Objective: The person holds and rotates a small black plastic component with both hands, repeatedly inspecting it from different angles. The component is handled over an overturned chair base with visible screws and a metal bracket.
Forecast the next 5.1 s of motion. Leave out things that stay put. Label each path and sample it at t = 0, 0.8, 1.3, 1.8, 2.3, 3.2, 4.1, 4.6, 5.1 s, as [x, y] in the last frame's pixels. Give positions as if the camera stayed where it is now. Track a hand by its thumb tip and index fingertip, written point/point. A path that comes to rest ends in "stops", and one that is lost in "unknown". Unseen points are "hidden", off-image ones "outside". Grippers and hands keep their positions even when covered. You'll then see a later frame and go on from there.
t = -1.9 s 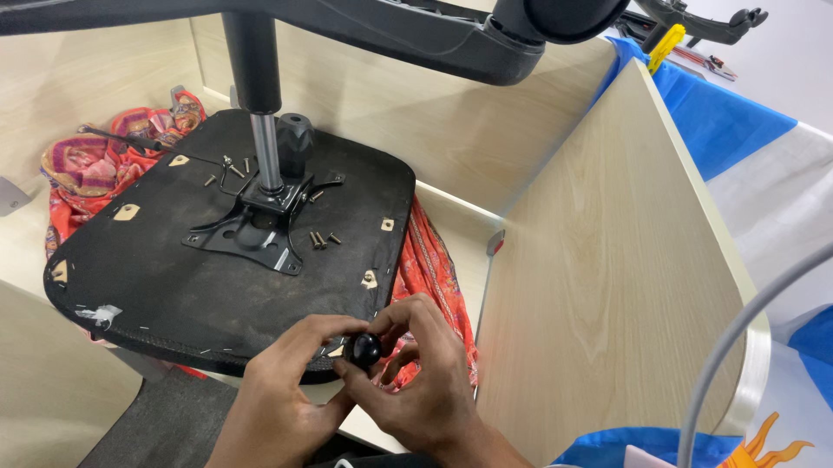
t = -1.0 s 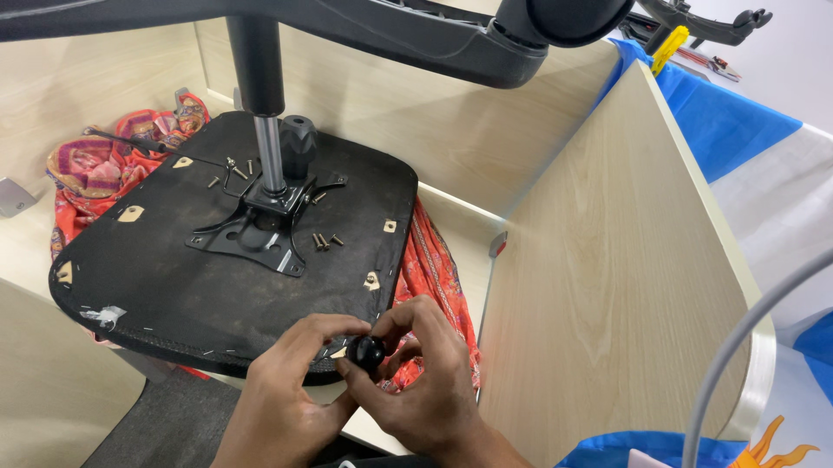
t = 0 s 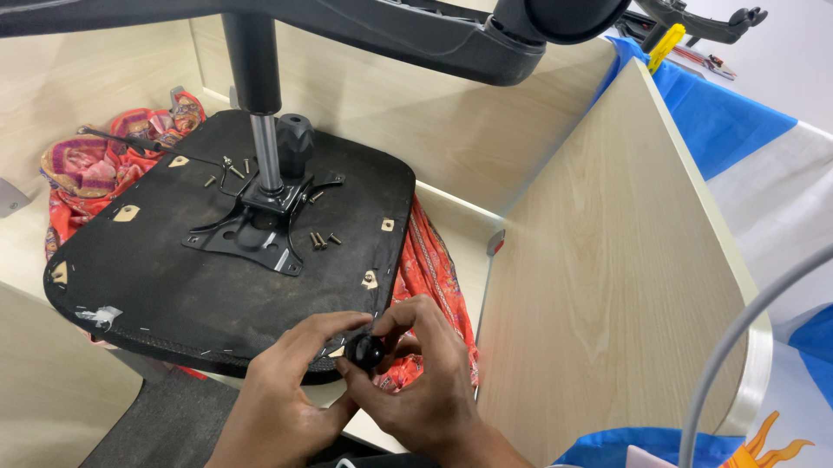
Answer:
black round-handled screwdriver: [366, 350] [364, 341] [365, 339] [360, 334] [365, 335] [361, 340] [375, 355] [369, 354] [368, 352]
left hand: [358, 387]/[358, 321] [365, 381]/[359, 318] [364, 376]/[363, 310] [355, 372]/[357, 306] [360, 370]/[358, 308] [354, 368]/[354, 314] [375, 375]/[332, 281] [375, 383]/[368, 320] [366, 378]/[361, 326]
right hand: [341, 364]/[379, 326] [347, 360]/[377, 325] [351, 357]/[374, 316] [343, 359]/[371, 314] [341, 349]/[378, 316] [352, 360]/[374, 317] [382, 376]/[384, 334] [373, 374]/[379, 336] [362, 377]/[381, 338]

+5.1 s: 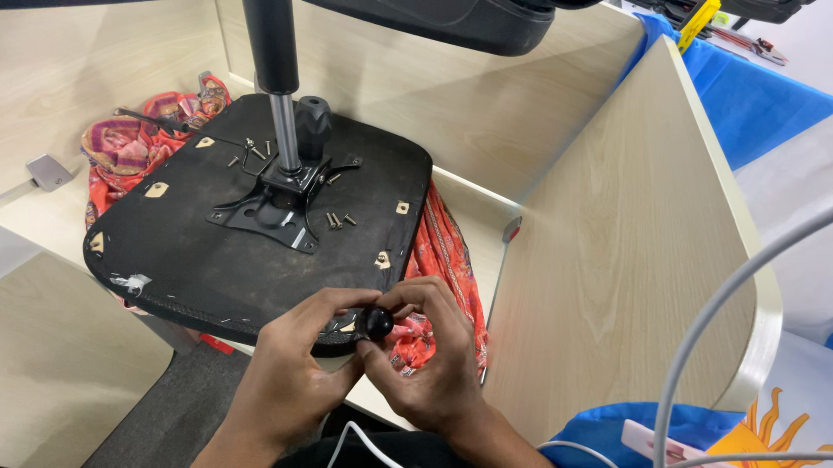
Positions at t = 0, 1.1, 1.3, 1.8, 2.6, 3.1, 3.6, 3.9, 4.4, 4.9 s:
black round-handled screwdriver: [375, 322] [377, 310] [379, 306] [378, 302] [362, 286] [352, 289] [349, 282] [357, 279] [366, 282] [370, 311]
left hand: [373, 347]/[369, 297] [379, 333]/[370, 280] [378, 334]/[377, 283] [379, 331]/[385, 274] [358, 309]/[367, 255] [361, 311]/[347, 272] [355, 308]/[360, 240] [359, 306]/[363, 237] [375, 306]/[363, 265] [377, 331]/[352, 245]
right hand: [369, 346]/[387, 309] [368, 329]/[392, 294] [374, 333]/[396, 289] [383, 321]/[396, 286] [361, 308]/[380, 271] [343, 309]/[367, 280] [348, 299]/[357, 265] [353, 298]/[366, 257] [353, 304]/[375, 265] [368, 327]/[383, 293]

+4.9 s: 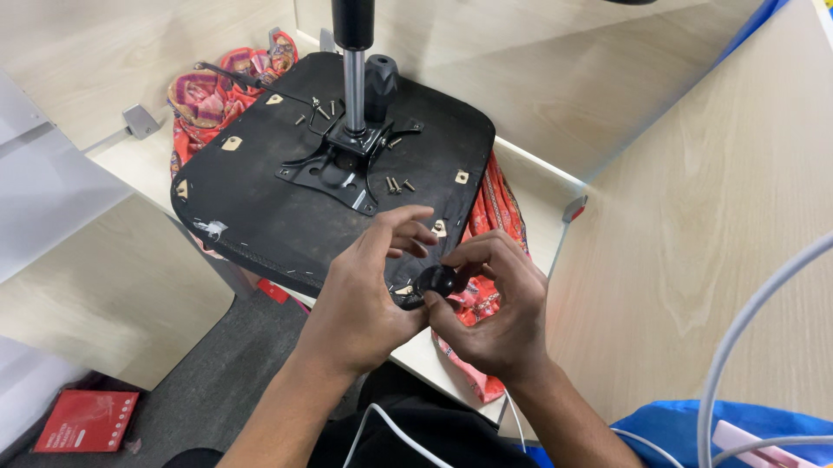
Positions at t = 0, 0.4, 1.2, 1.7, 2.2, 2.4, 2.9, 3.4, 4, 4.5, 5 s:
black round-handled screwdriver: [437, 279] [436, 278] [438, 277] [442, 289] [445, 289] [438, 282] [437, 277] [431, 270] [425, 265] [418, 265] [421, 274]
left hand: [444, 300]/[426, 211] [448, 298]/[416, 205] [450, 302]/[423, 210] [452, 316]/[444, 231] [445, 313]/[451, 251] [444, 303]/[439, 244] [442, 299]/[445, 247] [443, 290]/[432, 250] [441, 289]/[429, 245] [445, 290]/[415, 245] [454, 296]/[420, 254]
right hand: [434, 296]/[452, 263] [434, 294]/[460, 264] [437, 293]/[459, 264] [453, 306]/[466, 271] [447, 304]/[460, 270] [439, 299]/[463, 268] [442, 293]/[462, 261] [439, 286]/[458, 257] [442, 284]/[454, 252] [694, 76]/[615, 101] outside

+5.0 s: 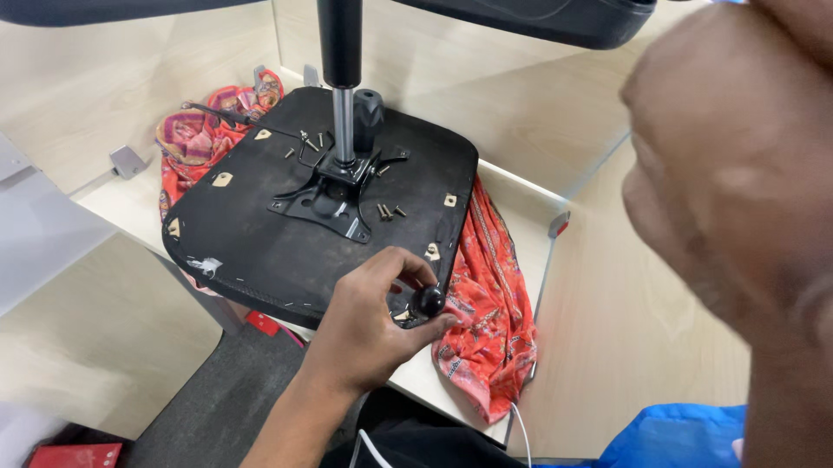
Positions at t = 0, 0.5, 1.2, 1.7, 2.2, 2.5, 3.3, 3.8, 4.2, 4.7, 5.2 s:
black round-handled screwdriver: [427, 302] [427, 321] [451, 321] [453, 295] [450, 283] [451, 282] [457, 281] [459, 281] [457, 280] [456, 280] [448, 281]
left hand: [460, 322]/[425, 282] [452, 345]/[428, 302] [478, 349]/[447, 302] [471, 312]/[445, 274] [464, 317]/[460, 258] [460, 313]/[460, 258] [461, 310]/[456, 232] [467, 309]/[458, 233] [459, 309]/[458, 232] [461, 305]/[456, 233] [455, 296]/[451, 226]
right hand: outside/[754, 31] outside outside [459, 249]/[466, 254] [443, 293]/[460, 265] [443, 296]/[460, 264] [461, 294]/[470, 260] [465, 292]/[473, 262] [464, 290]/[471, 264] [462, 291]/[468, 266] [445, 288]/[461, 266]

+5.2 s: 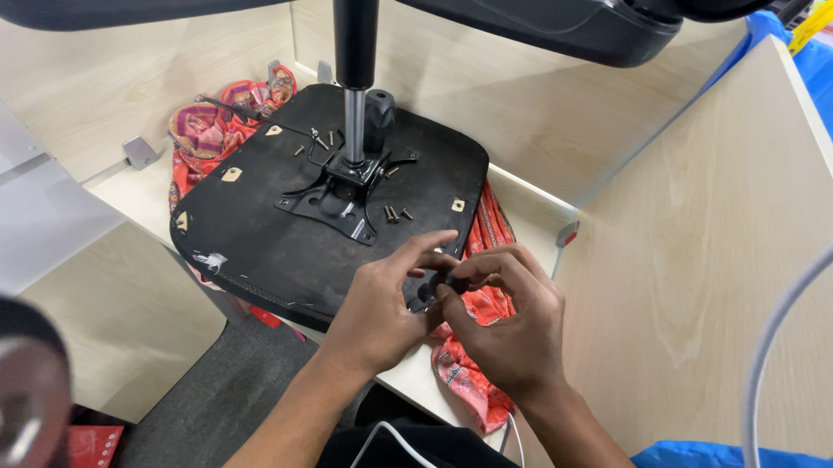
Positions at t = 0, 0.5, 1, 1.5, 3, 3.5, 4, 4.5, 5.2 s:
left hand: [455, 299]/[453, 228] [455, 306]/[452, 227] [453, 303]/[455, 231] [460, 298]/[454, 227] [454, 304]/[457, 258] [451, 304]/[448, 262] [416, 333]/[420, 310] [440, 319]/[449, 266] [442, 319]/[460, 273]
right hand: [445, 291]/[461, 269] [441, 288]/[461, 257] [444, 285]/[461, 256] [451, 283]/[466, 256] [441, 287]/[459, 258] [434, 288]/[459, 263] [429, 296]/[448, 268] stops

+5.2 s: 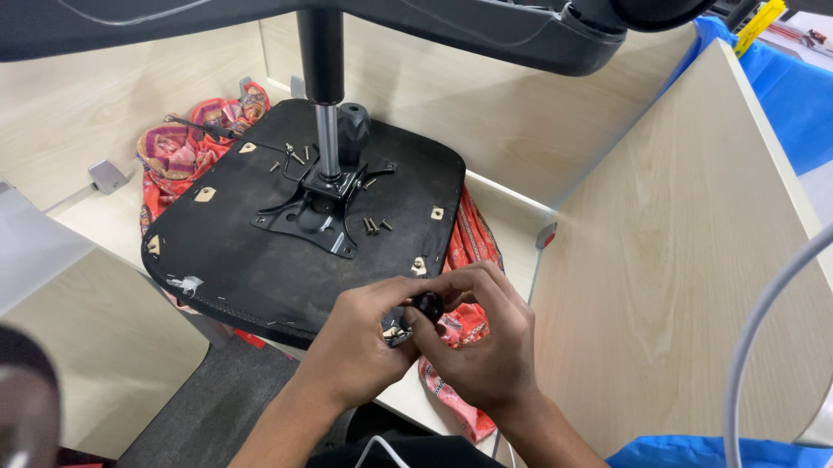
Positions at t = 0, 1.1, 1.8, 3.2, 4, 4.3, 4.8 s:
black round-handled screwdriver: [427, 307] [427, 310] [427, 308] [430, 319] [441, 325] stops
left hand: [423, 333]/[439, 286] [425, 342]/[428, 286] [418, 340]/[427, 288] [424, 349]/[431, 300] [436, 341]/[421, 258] stops
right hand: [413, 313]/[434, 284] [413, 317]/[438, 293] [407, 318]/[438, 291] [411, 322]/[439, 304] [425, 324]/[450, 309] [425, 324]/[450, 310] [422, 321]/[446, 301]

